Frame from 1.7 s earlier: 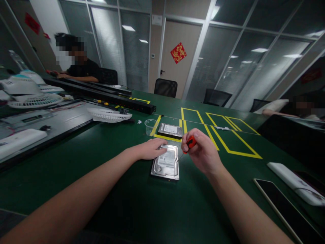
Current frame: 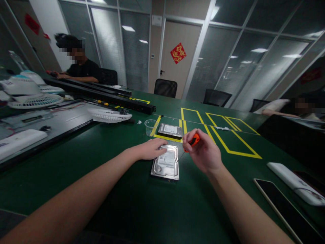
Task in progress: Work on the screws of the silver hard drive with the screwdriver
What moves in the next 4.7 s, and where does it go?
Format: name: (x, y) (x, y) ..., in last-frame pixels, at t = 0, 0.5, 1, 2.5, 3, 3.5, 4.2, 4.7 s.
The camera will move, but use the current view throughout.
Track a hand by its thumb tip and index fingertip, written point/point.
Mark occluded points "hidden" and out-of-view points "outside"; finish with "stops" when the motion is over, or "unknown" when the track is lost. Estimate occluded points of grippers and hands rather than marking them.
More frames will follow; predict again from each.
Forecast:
right hand: (198, 129)/(191, 140) (194, 132)/(190, 140) (192, 133)/(190, 139) (194, 133)/(191, 138) (196, 129)/(190, 141) (193, 132)/(190, 140) (193, 131)/(189, 140) (200, 128)/(188, 137)

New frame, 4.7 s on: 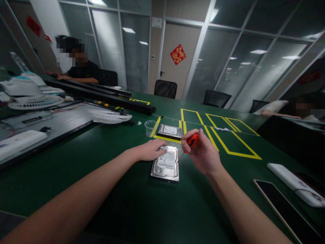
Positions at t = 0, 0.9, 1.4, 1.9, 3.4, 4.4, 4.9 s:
right hand: (199, 129)/(188, 138) (198, 129)/(186, 138) (191, 134)/(188, 139) (193, 132)/(187, 141) (193, 133)/(186, 137) (191, 134)/(189, 140) (195, 132)/(187, 140)

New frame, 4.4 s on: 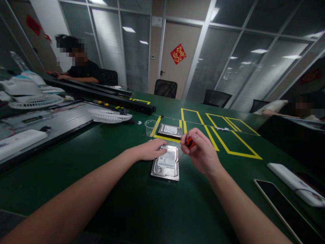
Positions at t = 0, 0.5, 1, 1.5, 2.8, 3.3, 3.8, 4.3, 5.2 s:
right hand: (191, 134)/(190, 139) (195, 132)/(187, 140) (193, 133)/(186, 142) (189, 136)/(183, 145) (190, 134)/(190, 142) (190, 134)/(187, 142) (191, 133)/(187, 142) (190, 133)/(186, 142) (188, 136)/(182, 145)

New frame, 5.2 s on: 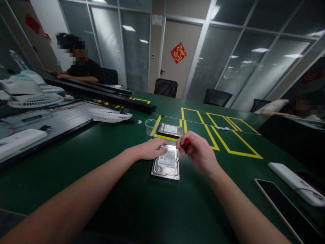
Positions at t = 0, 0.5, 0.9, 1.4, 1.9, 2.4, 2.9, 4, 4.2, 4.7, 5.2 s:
right hand: (189, 135)/(182, 144) (193, 132)/(190, 143) (197, 132)/(193, 143) (194, 133)/(190, 141) (192, 134)/(190, 140) (192, 132)/(186, 142) (191, 133)/(186, 141) (194, 132)/(187, 139) (191, 134)/(190, 141) (197, 130)/(188, 138) (192, 133)/(191, 139)

